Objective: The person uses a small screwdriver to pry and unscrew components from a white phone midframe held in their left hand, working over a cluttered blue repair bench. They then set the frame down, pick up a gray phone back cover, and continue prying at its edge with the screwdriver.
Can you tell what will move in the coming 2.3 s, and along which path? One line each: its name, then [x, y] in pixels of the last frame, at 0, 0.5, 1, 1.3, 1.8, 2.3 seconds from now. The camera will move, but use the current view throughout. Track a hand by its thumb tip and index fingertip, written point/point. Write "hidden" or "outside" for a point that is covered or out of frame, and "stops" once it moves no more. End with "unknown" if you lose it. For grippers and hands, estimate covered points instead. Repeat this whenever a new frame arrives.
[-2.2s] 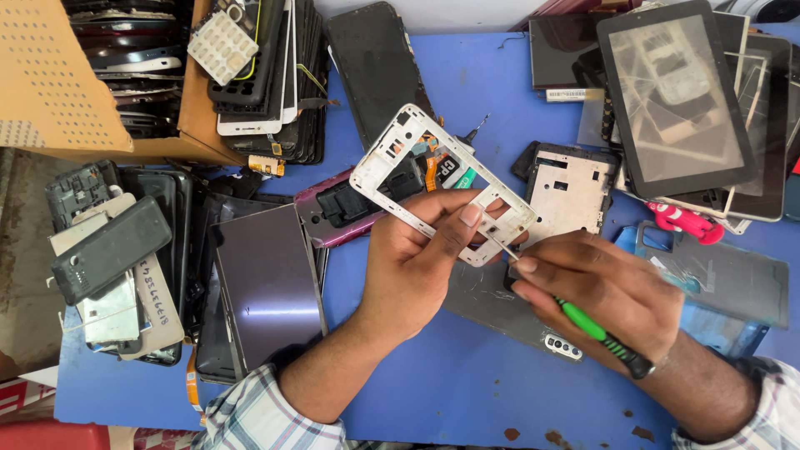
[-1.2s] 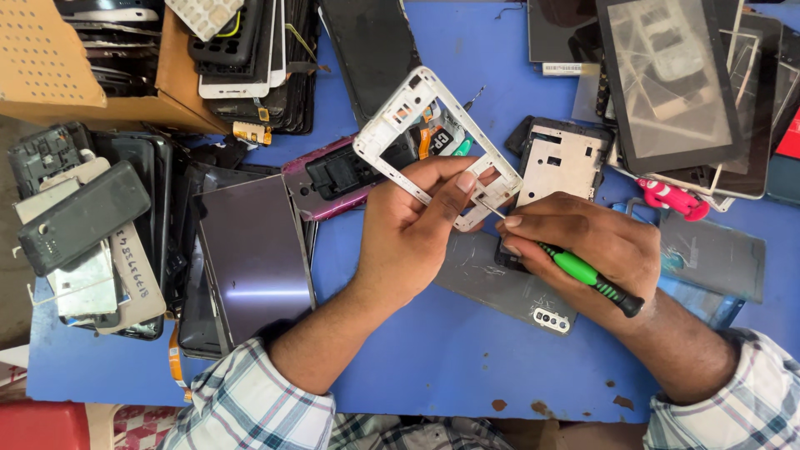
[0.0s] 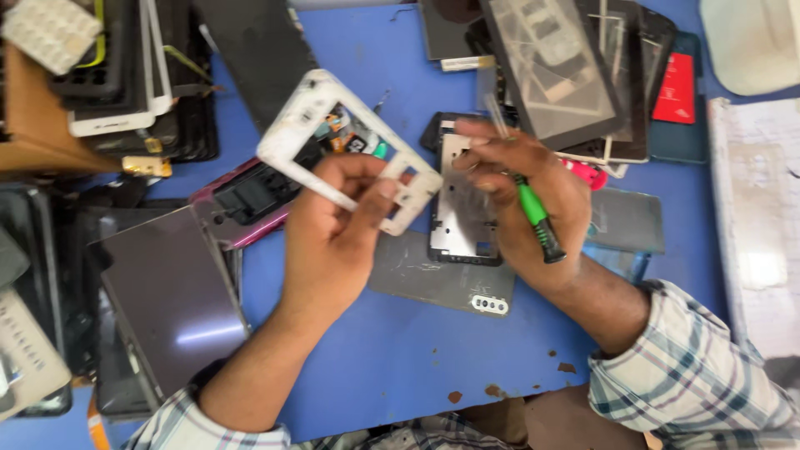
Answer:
white phone midframe: [349, 153] [383, 159] [396, 164] [384, 149] [363, 147] [353, 145]
green and black screwdriver: [528, 194] [512, 190] [537, 179] [532, 179] [528, 190] [504, 224]
left hand: [389, 186]/[389, 174] [416, 201]/[415, 194] [424, 207]/[432, 196] [414, 197]/[414, 185] [409, 194]/[410, 179] [401, 189]/[408, 149]
right hand: [481, 170]/[484, 149] [459, 184]/[464, 162] [487, 162]/[495, 153] [481, 163]/[485, 154] [495, 177]/[487, 153] [467, 196]/[459, 178]

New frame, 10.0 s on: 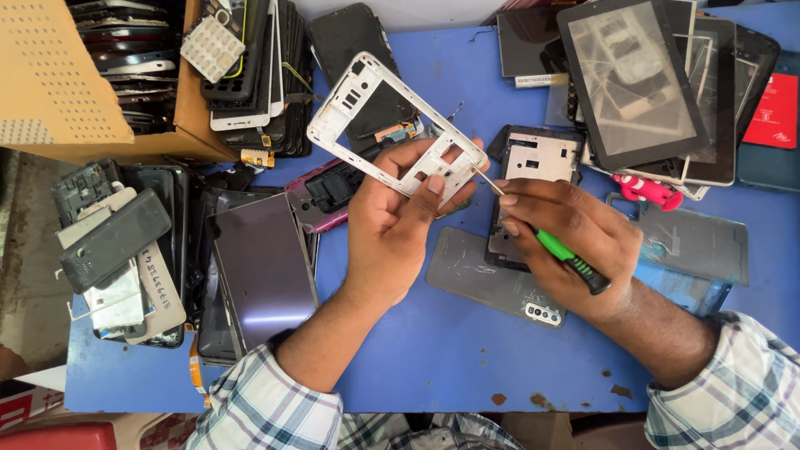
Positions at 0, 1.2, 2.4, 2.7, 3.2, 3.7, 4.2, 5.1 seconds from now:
white phone midframe: [398, 131] [322, 124] [505, 213] [490, 215] [454, 225] [439, 172] [455, 178] [428, 186]
green and black screwdriver: [546, 238] [590, 239] [624, 170] [608, 182] [585, 197] [542, 213] [571, 184] [640, 155]
left hand: [439, 178]/[443, 147] [362, 157]/[400, 128] [472, 221]/[467, 237] [421, 216]/[453, 217] [502, 272]/[457, 144] [461, 193]/[454, 139] [477, 211]/[481, 170] [463, 195]/[465, 157]
right hand: [503, 218]/[509, 202] [562, 221]/[564, 193] [567, 165]/[584, 155] [552, 176]/[564, 165] [533, 198]/[542, 182] [505, 212]/[502, 191] [519, 193]/[528, 171] [715, 163]/[607, 124]

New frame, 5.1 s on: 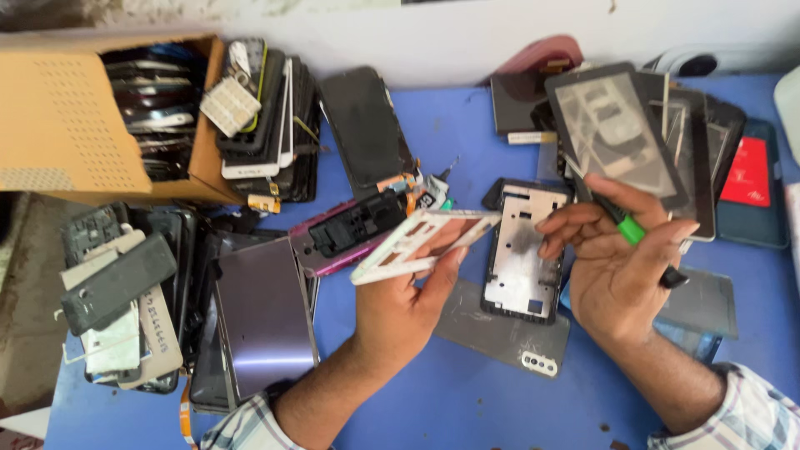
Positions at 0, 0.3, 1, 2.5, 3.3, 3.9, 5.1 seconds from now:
white phone midframe: [425, 245] [432, 236] [432, 220] [430, 231] [432, 225] [401, 205] [422, 222]
green and black screwdriver: [624, 221] [616, 246] [586, 295] [554, 286] [549, 280] [554, 277] [528, 293]
left hand: [459, 254]/[461, 219] [463, 251]/[467, 217] [467, 256]/[470, 226] [456, 249]/[463, 221] [449, 241]/[457, 217] [441, 234]/[443, 211] [451, 248]/[456, 225]
right hand: [692, 235]/[593, 190] [697, 255]/[568, 225] [579, 275]/[538, 251] [529, 260]/[526, 252] [510, 261]/[515, 243] [523, 262]/[532, 238] [498, 273]/[502, 255]

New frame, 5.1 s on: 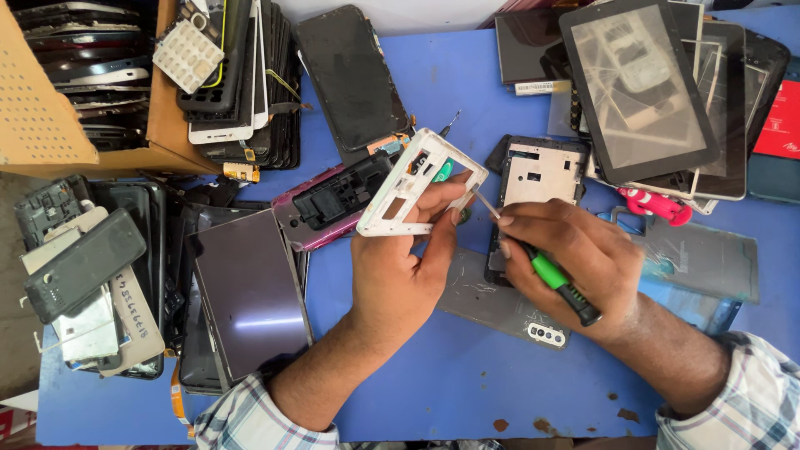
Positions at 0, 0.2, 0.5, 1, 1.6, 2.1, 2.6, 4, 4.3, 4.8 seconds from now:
white phone midframe: [421, 185] [421, 190] [410, 173] [417, 179] [406, 166] [417, 175] [428, 170] [426, 172] [415, 163] [407, 162]
green and black screwdriver: [540, 261] [548, 262] [545, 263] [557, 263] [556, 270] [556, 262] [560, 260] [564, 257] [555, 272] [546, 279]
left hand: [453, 213]/[459, 187] [454, 212]/[460, 186] [456, 211]/[458, 187] [456, 212]/[461, 188] [450, 205]/[459, 186] [451, 205]/[464, 189] [468, 224]/[467, 194] [463, 216]/[474, 184] [459, 213]/[472, 180] [429, 196]/[467, 176]
right hand: [506, 239]/[511, 220] [507, 237]/[516, 219] [506, 237]/[516, 220] [518, 236]/[528, 222] [513, 242]/[529, 228] [518, 234]/[532, 217] [522, 231]/[534, 216] [526, 230]/[536, 217] [511, 244]/[523, 232] [500, 259]/[512, 242]

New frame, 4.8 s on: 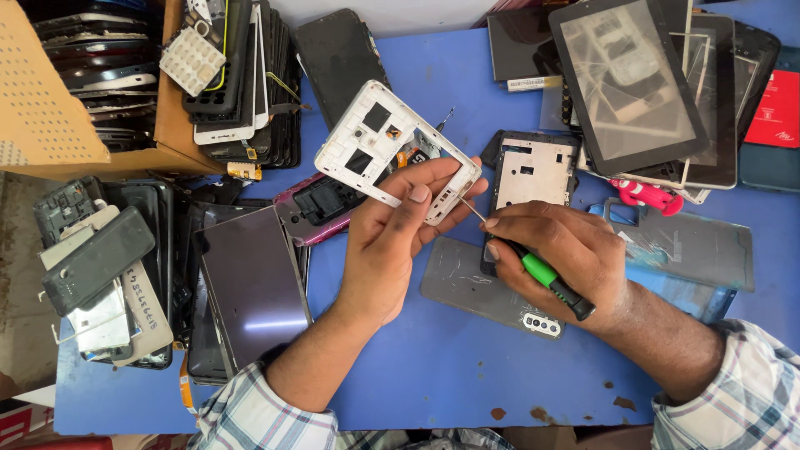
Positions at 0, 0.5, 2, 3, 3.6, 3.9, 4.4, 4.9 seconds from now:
white phone midframe: [398, 154] [387, 148] [412, 168] [417, 165] [410, 162] [405, 161] [409, 160] [418, 154]
green and black screwdriver: [531, 262] [530, 262] [527, 247] [517, 258] [524, 251] [530, 254] [550, 265] [556, 241]
left hand: [418, 186]/[455, 167] [400, 179]/[429, 148] [421, 184]/[437, 156] [426, 191]/[439, 160] [424, 183]/[451, 169] [423, 181]/[450, 173] [418, 184]/[449, 181] [431, 185]/[450, 172]
right hand: [488, 246]/[498, 228] [492, 245]/[502, 225] [494, 228]/[498, 208] [486, 234]/[491, 215] [490, 233]/[494, 216] [493, 231]/[498, 216] [500, 238]/[517, 227] [517, 219]/[529, 214]

